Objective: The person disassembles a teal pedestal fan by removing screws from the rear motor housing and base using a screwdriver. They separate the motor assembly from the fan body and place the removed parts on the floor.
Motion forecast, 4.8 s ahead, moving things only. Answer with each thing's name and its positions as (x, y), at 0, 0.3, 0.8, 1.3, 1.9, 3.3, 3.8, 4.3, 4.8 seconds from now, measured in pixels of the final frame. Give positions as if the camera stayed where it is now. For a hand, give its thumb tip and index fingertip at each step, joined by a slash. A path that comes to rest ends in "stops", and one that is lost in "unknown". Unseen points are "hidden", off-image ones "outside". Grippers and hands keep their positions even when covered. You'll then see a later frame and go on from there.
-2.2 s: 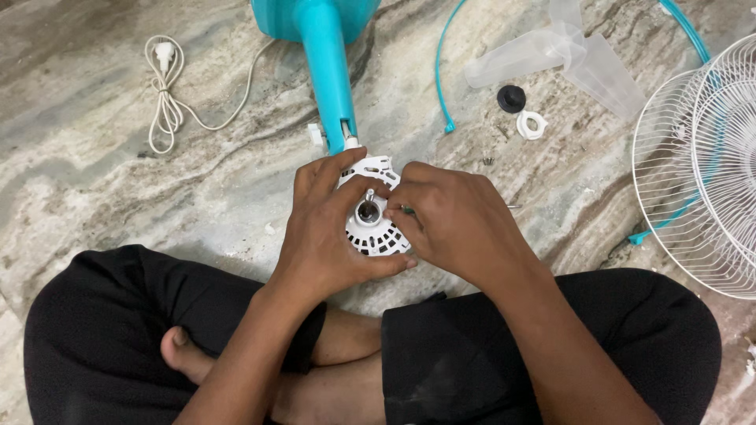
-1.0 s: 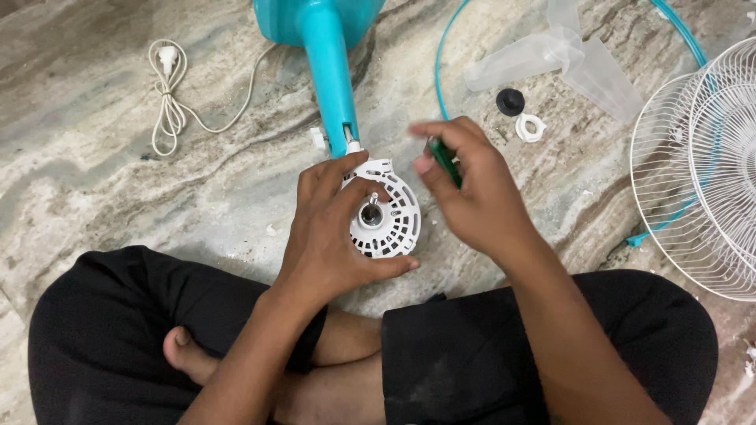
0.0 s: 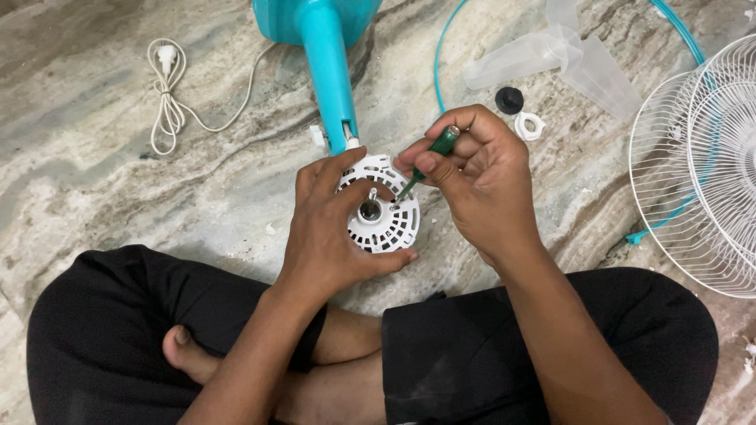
green screwdriver: (428, 162) (425, 166) (421, 167) (406, 176) (448, 173) (419, 201) (422, 201) (432, 196) (443, 190)
small metal screw: (393, 208) (393, 207) (393, 207) (392, 207) (395, 209) hidden (401, 212) (407, 205) (412, 197)
left hand: (409, 260)/(385, 203) (409, 260)/(386, 203) (409, 262)/(385, 204) (409, 261)/(385, 203) (410, 261)/(387, 194) (420, 249)/(380, 164) (419, 251)/(380, 164) (412, 250)/(382, 163) (436, 254)/(401, 176)
right hand: (417, 152)/(426, 138) (411, 160)/(421, 143) (404, 168)/(412, 150) (416, 179)/(397, 147) (402, 178)/(401, 172) (407, 209)/(425, 209) (407, 216)/(418, 212) (396, 222)/(420, 197) (423, 201)/(430, 199)

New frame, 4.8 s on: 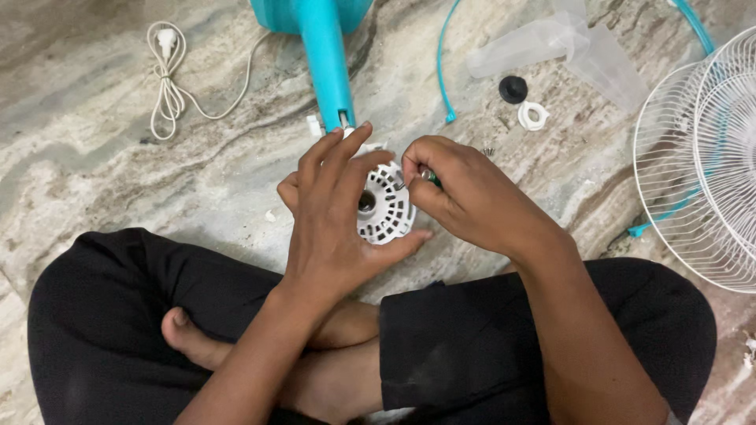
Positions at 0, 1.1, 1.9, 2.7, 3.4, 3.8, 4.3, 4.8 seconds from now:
green screwdriver: (431, 177) (589, 107) (541, 123) (527, 127) (544, 115) (541, 111) (519, 170) (496, 132)
small metal screw: (400, 184) (557, 115) (510, 141) (496, 146) hidden hidden hidden hidden
left hand: (423, 241)/(387, 162) (555, 122)/(554, 116) (517, 146)/(521, 131) (506, 151)/(504, 139) (528, 124)/(530, 114) (547, 123)/(562, 103) (406, 175)/(405, 160) (328, 172)/(333, 156)
right hand: (411, 188)/(418, 186) (566, 119)/(560, 124) (528, 136)/(524, 139) (512, 142)/(520, 139) (519, 123)/(523, 120) (509, 121)/(508, 102) (485, 169)/(495, 163) (519, 112)/(491, 128)

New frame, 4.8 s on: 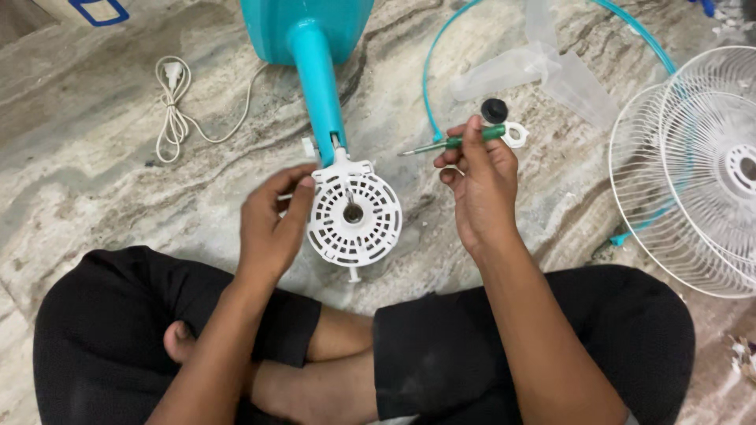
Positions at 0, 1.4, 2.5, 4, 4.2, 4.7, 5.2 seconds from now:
green screwdriver: (458, 141) (407, 169) (404, 170) (405, 159) (403, 158) (391, 166) (407, 192)
teal fan body with white motor housing: (352, 207) (352, 204) (354, 205) (353, 214) (353, 214) (329, 208) (335, 212)
left hand: (310, 180)/(315, 166) (295, 180)/(324, 180) (320, 179)/(330, 186) (323, 177)/(328, 177) (323, 176)/(328, 180) (308, 169)/(312, 171) (302, 174)/(305, 170)
right hand: (476, 122)/(455, 138) (387, 157)/(374, 176) (383, 165)/(376, 173) (371, 179)/(365, 174) (372, 178)/(366, 175) (358, 178)/(353, 176) (377, 178)/(367, 178)

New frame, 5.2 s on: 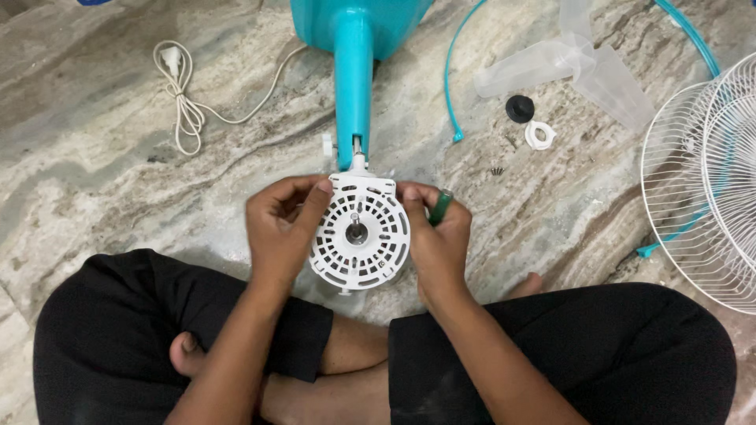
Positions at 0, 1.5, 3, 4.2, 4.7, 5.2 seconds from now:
green screwdriver: (441, 208) (437, 200) (426, 174) (437, 206) (446, 196) (480, 191)
teal fan body with white motor housing: (358, 224) (369, 217) (378, 222) (377, 225) (378, 219) (386, 218)
left hand: (326, 186)/(328, 180) (320, 176)/(338, 198) (332, 179)/(347, 176) (342, 210)/(342, 201) (340, 210)/(342, 204) (340, 258)/(342, 197)
right hand: (408, 191)/(396, 190) (408, 200)/(389, 190) (383, 191)/(406, 190) (392, 238)/(405, 219) (400, 226)/(415, 205) (471, 173)/(465, 175)

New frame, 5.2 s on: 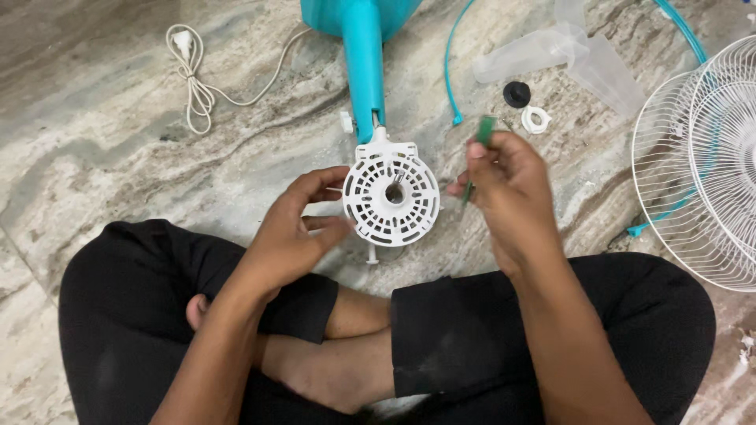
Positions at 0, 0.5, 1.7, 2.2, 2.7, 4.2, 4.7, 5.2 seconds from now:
green screwdriver: (477, 159) (433, 212) (472, 187) (459, 202) (450, 198) (454, 194) (453, 186) (445, 185)
teal fan body with white motor housing: (391, 189) (383, 192) (382, 187) (386, 183) (369, 173) (385, 173) (384, 174) (376, 169)
left hand: (349, 226)/(349, 170) (391, 256)/(348, 161) (404, 258)/(344, 148) (420, 231)/(340, 165) (421, 213)/(323, 163) (422, 211)/(334, 155) (422, 208)/(331, 159) (422, 202)/(339, 153)
right hand: (469, 142)/(463, 146) (427, 209)/(442, 199) (455, 188)/(443, 190) (415, 231)/(426, 195) (406, 215)/(415, 188) (407, 200)/(424, 198) (403, 196)/(420, 191) (426, 181)/(419, 172)

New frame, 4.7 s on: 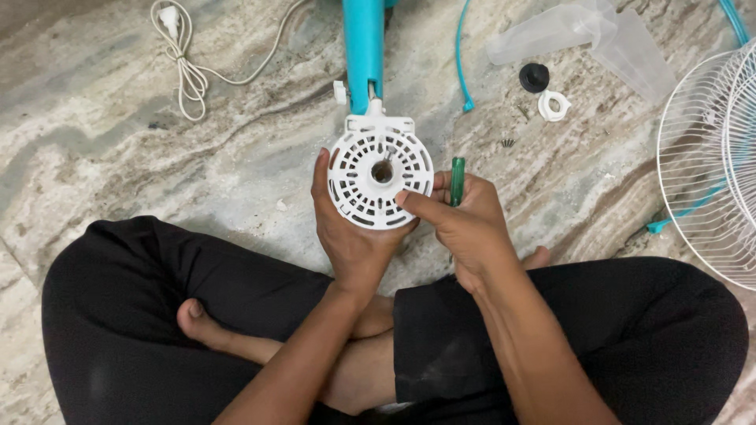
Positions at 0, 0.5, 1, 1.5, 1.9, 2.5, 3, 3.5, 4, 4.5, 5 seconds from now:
green screwdriver: (457, 185) (449, 183) (443, 189) (489, 160) (466, 170) (463, 170) (461, 163) (472, 172) (477, 174) (458, 186) (464, 175)
left hand: (422, 208)/(319, 154) (422, 202)/(328, 146) (417, 200)/(330, 149) (420, 201)/(330, 148) (420, 203)/(332, 147) (423, 202)/(336, 147) (421, 204)/(336, 150) (421, 204)/(340, 147) (420, 200)/(347, 155) (421, 206)/(349, 152) (419, 205)/(345, 147)
right hand: (401, 196)/(420, 190) (427, 179)/(420, 168) (428, 177)/(413, 173) (487, 144)/(490, 138) (466, 151)/(475, 148) (437, 164)/(466, 153) (447, 140)/(467, 143) (471, 147)/(478, 157) (454, 168)/(448, 170) (433, 176)/(437, 203) (439, 174)/(435, 193)

